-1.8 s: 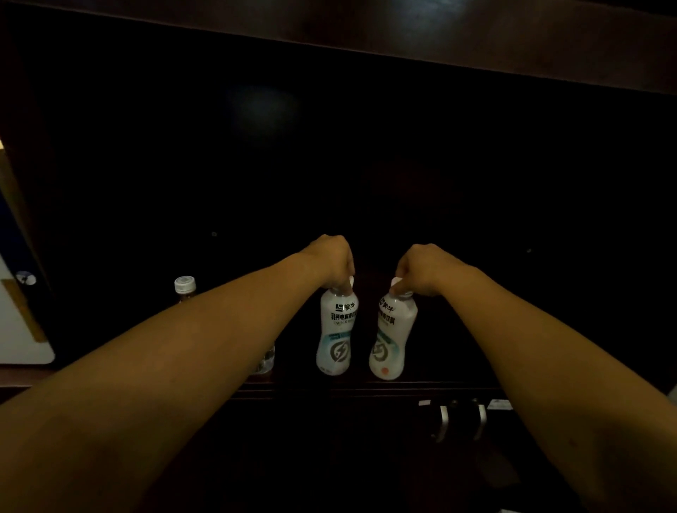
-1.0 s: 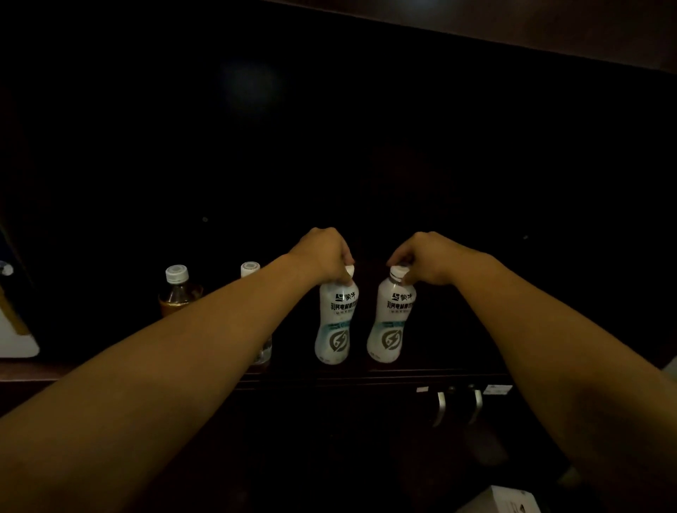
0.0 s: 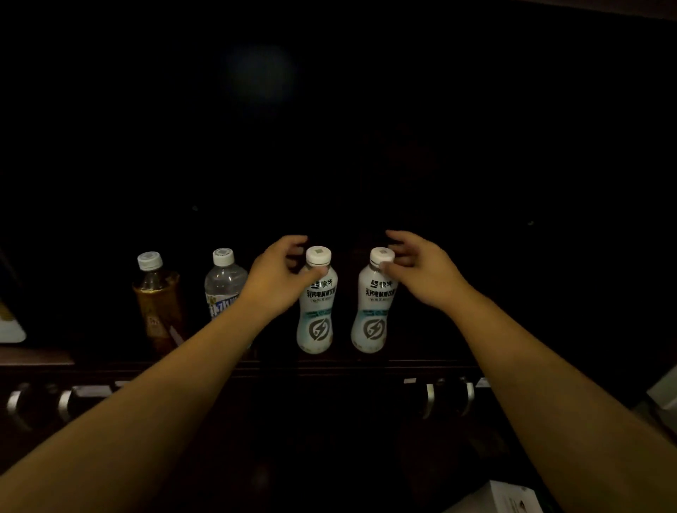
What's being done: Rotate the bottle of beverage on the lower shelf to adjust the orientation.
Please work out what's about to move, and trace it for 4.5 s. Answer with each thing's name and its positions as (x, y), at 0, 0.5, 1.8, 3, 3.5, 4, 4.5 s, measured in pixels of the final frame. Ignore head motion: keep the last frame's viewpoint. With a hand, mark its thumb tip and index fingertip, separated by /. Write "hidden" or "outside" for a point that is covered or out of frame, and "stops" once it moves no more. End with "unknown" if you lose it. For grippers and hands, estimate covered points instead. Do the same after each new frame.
white drink bottle with teal label: (374, 303) (374, 301) (356, 300) stops
amber tea bottle: (161, 306) (161, 306) (161, 306) (144, 302) (151, 302) (153, 301) (143, 301)
clear bottle with blue and green label: (226, 299) (226, 299) (226, 299) (227, 302) (219, 301) (200, 301) (200, 304)
left hand: (326, 270)/(306, 239) (329, 354)/(293, 316) (323, 339)/(307, 316) (175, 335)/(131, 312) (182, 337)/(154, 317) (183, 337)/(154, 317) (178, 346)/(151, 336)
right hand: (381, 267)/(386, 232) (359, 347)/(384, 316) (343, 346)/(360, 320) (223, 343)/(248, 316) (213, 343)/(239, 318) (190, 341)/(224, 315) (223, 347)/(241, 324)

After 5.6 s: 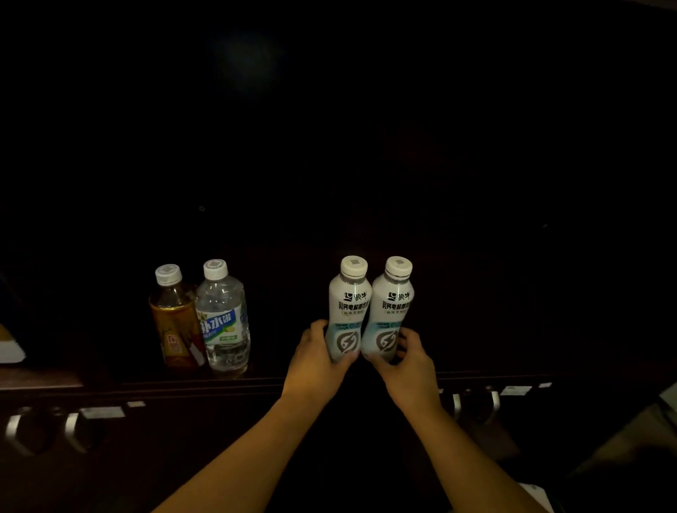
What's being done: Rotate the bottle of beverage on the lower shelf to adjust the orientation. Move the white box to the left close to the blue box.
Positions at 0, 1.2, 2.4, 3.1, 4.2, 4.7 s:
white drink bottle with teal label: (348, 310) (295, 309) (269, 316) (269, 316) stops
white drink bottle with teal label: (388, 311) (337, 309) (314, 310) (314, 310) (306, 312) (306, 312)
left hand: (357, 351)/(330, 322) (305, 346)/(274, 302) (280, 267)/(278, 247) (274, 268)/(276, 248) outside outside
right hand: (368, 355)/(390, 329) (322, 356)/(341, 332) (298, 356)/(319, 332) (298, 355)/(319, 331) outside outside

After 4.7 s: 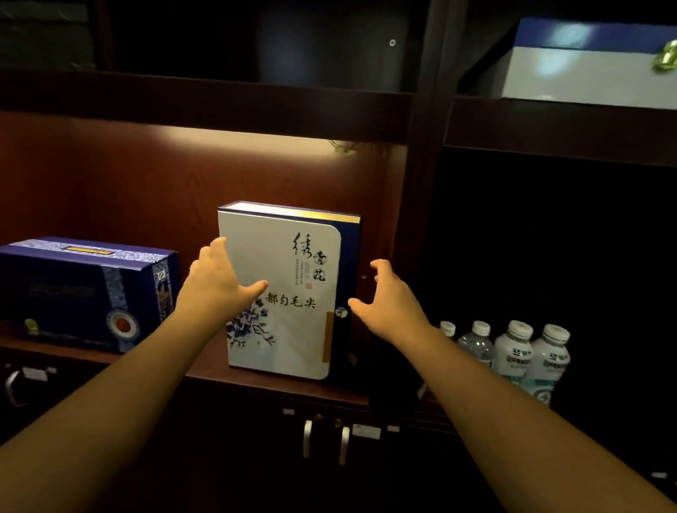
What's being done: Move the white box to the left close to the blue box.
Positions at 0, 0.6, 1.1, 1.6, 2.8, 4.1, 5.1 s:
white gift box with blue flowers: (286, 293) (291, 291) (277, 288) (244, 282) (235, 281) (224, 283) (218, 284)
left hand: (269, 285)/(226, 242) (263, 292)/(234, 244) (244, 287)/(219, 245) (208, 277)/(182, 246) (175, 243)/(194, 222) (137, 282)/(168, 249) (150, 285)/(162, 261)
right hand: (349, 298)/(373, 258) (319, 289)/(361, 263) (302, 287)/(339, 264) (266, 279)/(298, 258) (253, 272)/(280, 255) (230, 272)/(264, 254) (229, 277)/(269, 244)

